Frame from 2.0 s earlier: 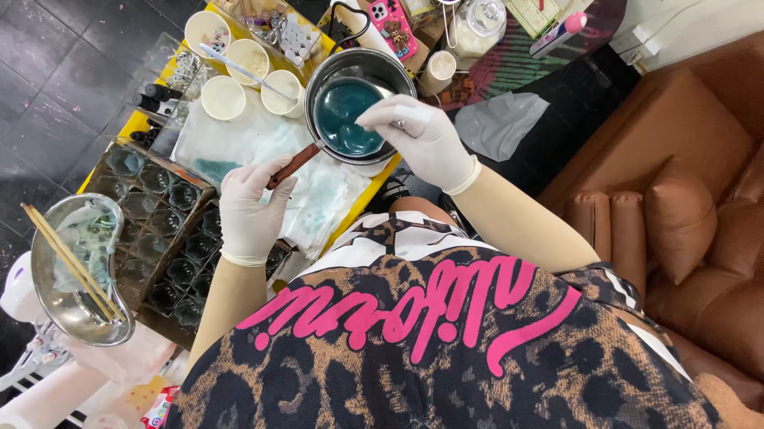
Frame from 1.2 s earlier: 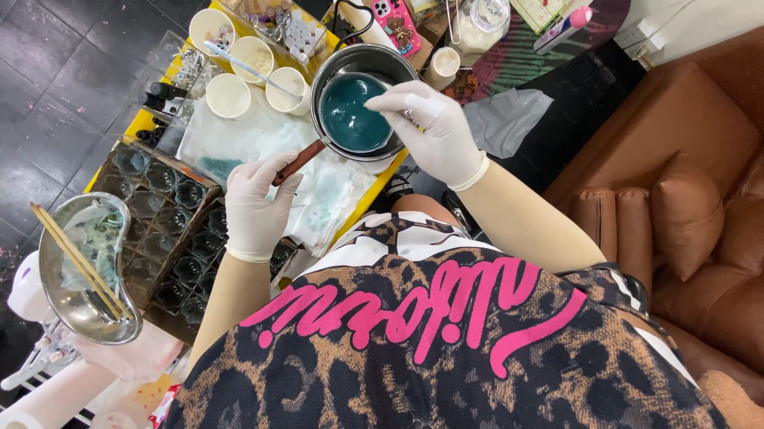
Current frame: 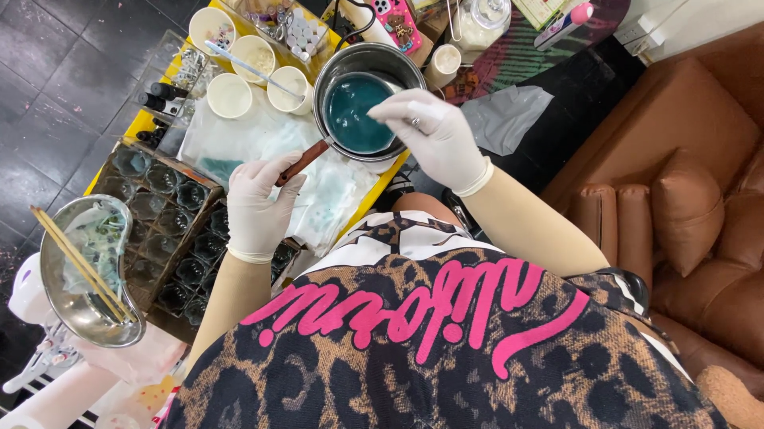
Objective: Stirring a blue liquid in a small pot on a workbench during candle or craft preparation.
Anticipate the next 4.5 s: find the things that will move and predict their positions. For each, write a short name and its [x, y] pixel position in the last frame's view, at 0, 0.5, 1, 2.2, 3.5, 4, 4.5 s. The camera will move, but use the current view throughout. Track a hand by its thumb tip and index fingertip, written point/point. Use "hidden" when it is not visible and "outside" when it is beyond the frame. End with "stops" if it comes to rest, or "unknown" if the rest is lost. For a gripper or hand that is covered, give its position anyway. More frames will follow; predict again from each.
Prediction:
thin metal stirring rod with ball end: [399, 122] [405, 138] [420, 112] [413, 115] [413, 123] [413, 119] [396, 128]
right hand: [389, 122]/[377, 114] [393, 144]/[378, 135] [415, 111]/[398, 100] [405, 110]/[391, 97] [403, 124]/[388, 116] [408, 115]/[393, 105] [379, 130]/[370, 120]

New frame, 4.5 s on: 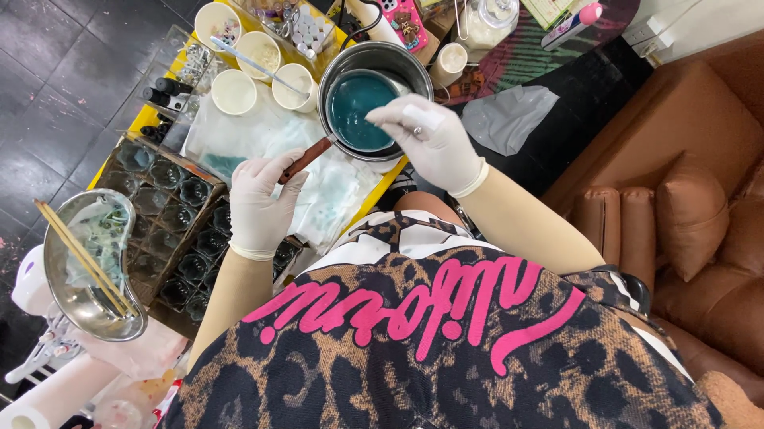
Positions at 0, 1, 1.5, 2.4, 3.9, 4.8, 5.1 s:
thin metal stirring rod with ball end: [401, 126] [415, 115] [394, 102] [401, 91] [449, 49] [458, 66] [486, 53]
right hand: [384, 128]/[375, 118] [408, 115]/[391, 105] [380, 104]/[374, 102] [391, 90]/[381, 90] [473, 16]/[461, 27] [492, 38]/[486, 22] [522, 20]/[520, 11]

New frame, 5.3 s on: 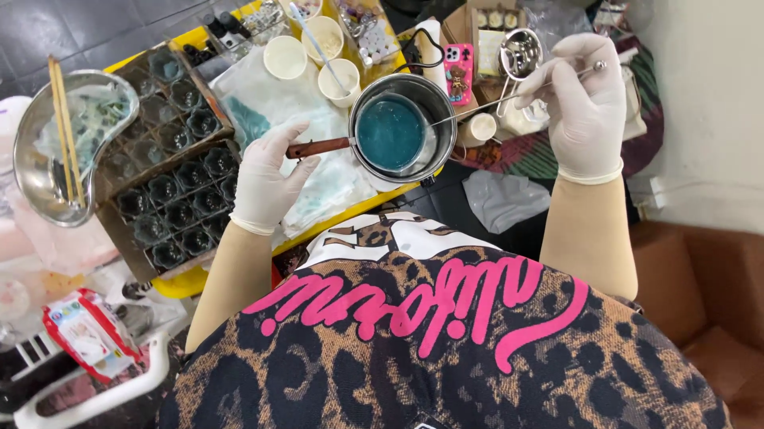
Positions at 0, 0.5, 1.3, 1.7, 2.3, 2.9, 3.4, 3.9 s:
thin metal stirring rod with ball end: [511, 97] [472, 81] [487, 71] [481, 68] [427, 88] [421, 93] [446, 69] [446, 65]
right hand: [558, 65]/[562, 56] [503, 54]/[499, 44] [524, 28]/[524, 22] [510, 22]/[508, 13] [427, 70]/[425, 71] [421, 88]/[407, 89] [475, 29]/[469, 28] [457, 36]/[445, 34]

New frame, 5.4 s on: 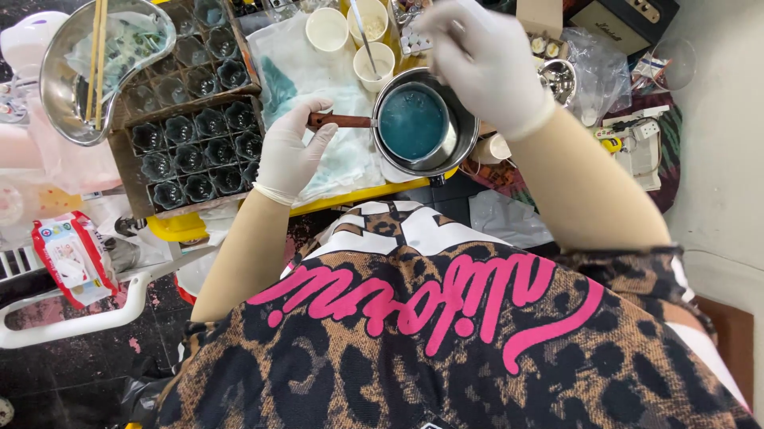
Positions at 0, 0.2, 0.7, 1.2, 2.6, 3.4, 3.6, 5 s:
thin metal stirring rod with ball end: [437, 66] [403, 56] hidden hidden [435, 166] [471, 106] [482, 111] [459, 109]
right hand: [437, 30]/[425, 24] [381, 3]/[376, 4] [306, 56]/[298, 56] [321, 47]/[321, 48] [426, 198]/[411, 185] [491, 95]/[481, 92] [498, 102]/[490, 96] [454, 110]/[447, 95]

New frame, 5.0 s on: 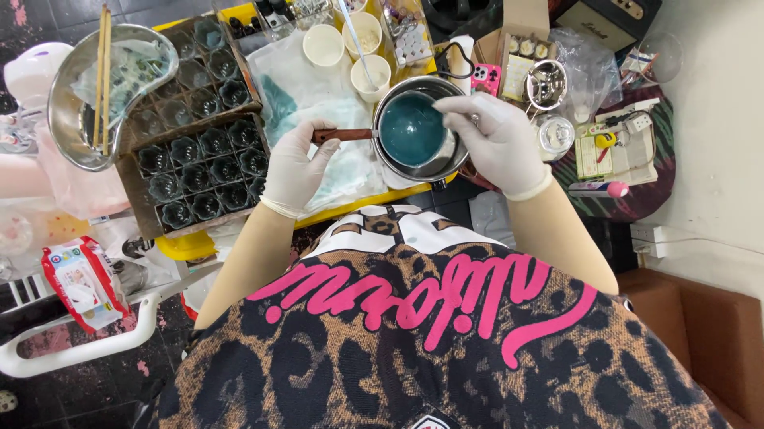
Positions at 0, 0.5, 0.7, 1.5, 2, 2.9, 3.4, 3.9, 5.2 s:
thin metal stirring rod with ball end: [454, 117] [437, 127] [460, 110] [457, 131] [445, 118] [423, 62] [437, 67] [420, 87] [444, 124]
small steel pot with wooden handle: [413, 129] [414, 122] [409, 118] [407, 119] [405, 122] [417, 107] stops
left hand: [337, 143]/[330, 126] [339, 150]/[332, 133] [340, 153]/[334, 139] [330, 145]/[334, 133] [331, 145]/[333, 134] [329, 163]/[309, 131] [324, 167]/[306, 139] [324, 169]/[309, 140] [332, 174]/[326, 152]
right hand: [448, 118]/[441, 105] [430, 132]/[420, 127] [460, 112]/[451, 104] [458, 133]/[447, 127] [448, 118]/[434, 109] [414, 54]/[403, 50] [439, 60]/[424, 58] [415, 87]/[403, 86] [447, 124]/[436, 129]

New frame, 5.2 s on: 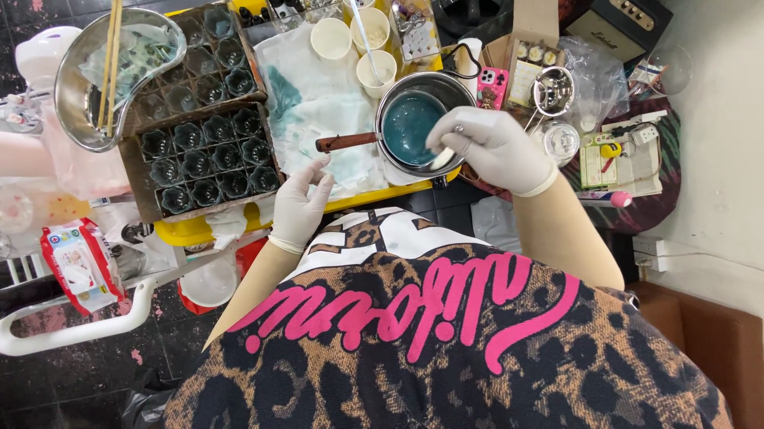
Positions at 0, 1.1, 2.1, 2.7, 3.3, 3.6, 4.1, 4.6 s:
thin metal stirring rod with ball end: [443, 139] [445, 120] [410, 138] [457, 138] [444, 161] [434, 177] [429, 157] [444, 135]
small steel pot with wooden handle: [415, 129] [415, 129] [387, 130] [386, 123] stops
left hand: [331, 181]/[325, 158] [330, 181]/[306, 146] [322, 150]/[314, 135] [323, 151]/[317, 137] stops
right hand: [446, 140]/[435, 145] [450, 115]/[438, 115] [409, 141]/[398, 138] [474, 138]/[462, 134] [458, 172]/[446, 164] [433, 192]/[422, 184] [432, 160]/[416, 157] [446, 133]/[432, 129]

